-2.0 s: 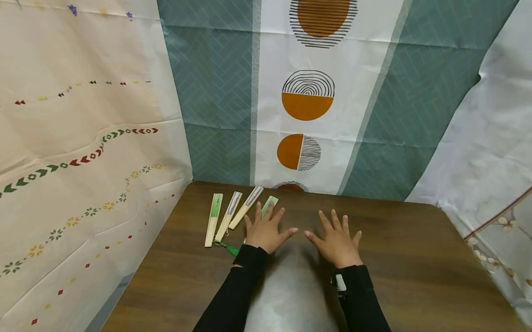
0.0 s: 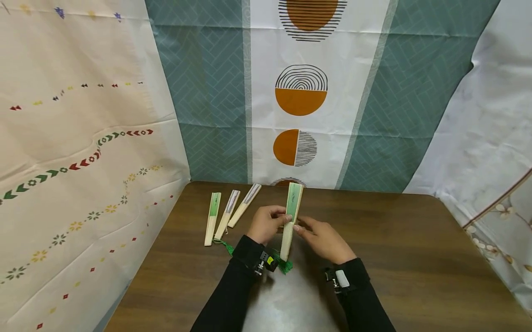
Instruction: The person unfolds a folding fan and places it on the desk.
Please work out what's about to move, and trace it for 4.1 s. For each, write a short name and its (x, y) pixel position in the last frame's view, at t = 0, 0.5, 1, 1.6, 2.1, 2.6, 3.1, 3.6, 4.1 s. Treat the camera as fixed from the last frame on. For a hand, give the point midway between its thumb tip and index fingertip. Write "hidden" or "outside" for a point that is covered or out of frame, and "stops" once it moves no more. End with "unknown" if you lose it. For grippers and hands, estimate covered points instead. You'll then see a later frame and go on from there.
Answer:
green folding fan with tassel: (291, 219) (293, 217) (294, 213) (296, 208) (297, 205) (299, 202) (299, 199) (300, 197) (301, 194)
left hand: (289, 216) (289, 216) (289, 216) (285, 214) (283, 213) (281, 212) (280, 210) stops
right hand: (293, 222) (289, 227) (294, 225) (302, 220) (304, 218) (307, 216) (310, 214) (313, 211) (315, 209)

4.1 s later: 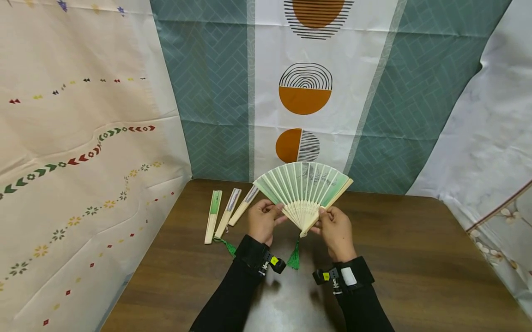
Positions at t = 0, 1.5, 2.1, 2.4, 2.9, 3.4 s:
green folding fan with tassel: (303, 194) (306, 186) (308, 180) (309, 178) (313, 176) (339, 191)
left hand: (279, 207) (274, 203) (273, 200) (272, 199) (273, 198) (300, 210)
right hand: (317, 209) (325, 206) (328, 204) (330, 203) (335, 204) (361, 221)

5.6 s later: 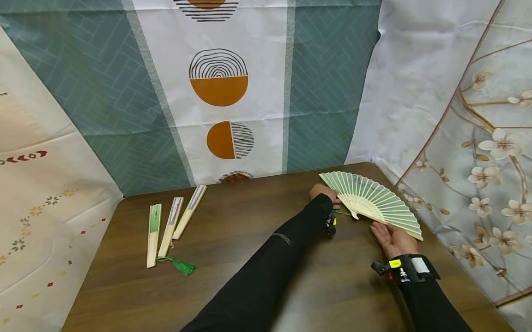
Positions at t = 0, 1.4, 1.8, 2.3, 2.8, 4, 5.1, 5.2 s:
white floral folding fan: (190, 212) (190, 212) (190, 212) (188, 208) (206, 212) (233, 214) (242, 210) (243, 209)
left hand: (336, 193) (286, 188) (214, 205) (206, 223) (204, 229) (235, 210) (240, 213) (239, 212)
right hand: (386, 221) (345, 221) (248, 216) (225, 234) (225, 234) (235, 209) (248, 215) (249, 214)

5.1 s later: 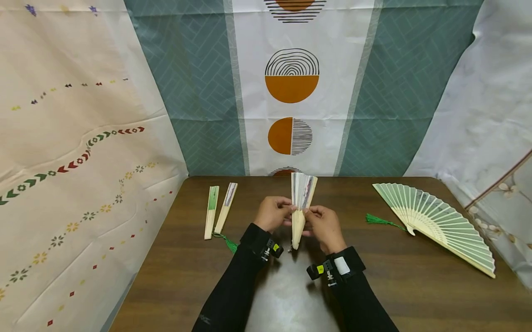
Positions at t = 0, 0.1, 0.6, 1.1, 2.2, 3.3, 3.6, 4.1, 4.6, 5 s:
white floral folding fan: (301, 205) (302, 204) (303, 198) (304, 190) (307, 172) (343, 200) (351, 217) (368, 230) (375, 234) (376, 234)
left hand: (294, 207) (293, 207) (289, 202) (282, 196) (273, 190) (302, 197) (311, 205) (327, 214) (333, 219) (334, 220)
right hand: (301, 210) (303, 210) (310, 207) (317, 203) (332, 199) (363, 230) (370, 248) (385, 260) (393, 265) (396, 268)

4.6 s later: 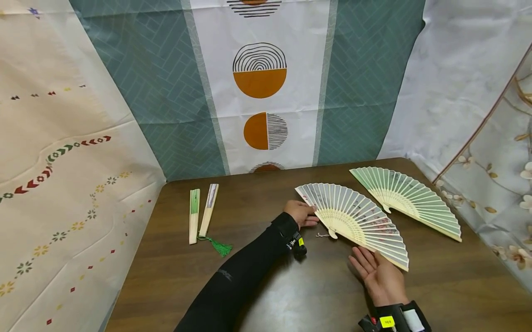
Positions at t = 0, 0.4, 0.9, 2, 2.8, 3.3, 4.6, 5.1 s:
white floral folding fan: (209, 210) (209, 210) (209, 210) (209, 210) (228, 211) (236, 210) (268, 194) (268, 190)
left hand: (314, 208) (315, 209) (313, 210) (234, 193) (223, 222) (233, 217) (264, 197) (263, 196)
right hand: (373, 245) (375, 248) (378, 253) (315, 228) (248, 222) (251, 218) (268, 202) (271, 200)

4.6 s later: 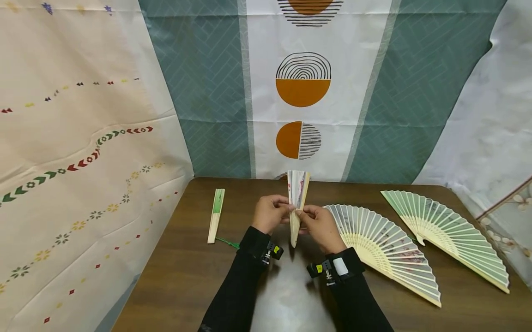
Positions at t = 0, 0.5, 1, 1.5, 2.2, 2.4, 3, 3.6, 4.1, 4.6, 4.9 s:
white floral folding fan: (297, 204) (298, 200) (301, 192) (301, 189) (303, 183) (304, 182) (305, 175) (307, 171) stops
left hand: (291, 206) (290, 204) (286, 199) (284, 197) (280, 193) (278, 192) (275, 189) stops
right hand: (293, 212) (297, 210) (307, 204) (309, 202) (315, 199) (317, 198) (323, 198) (328, 196) (330, 196) stops

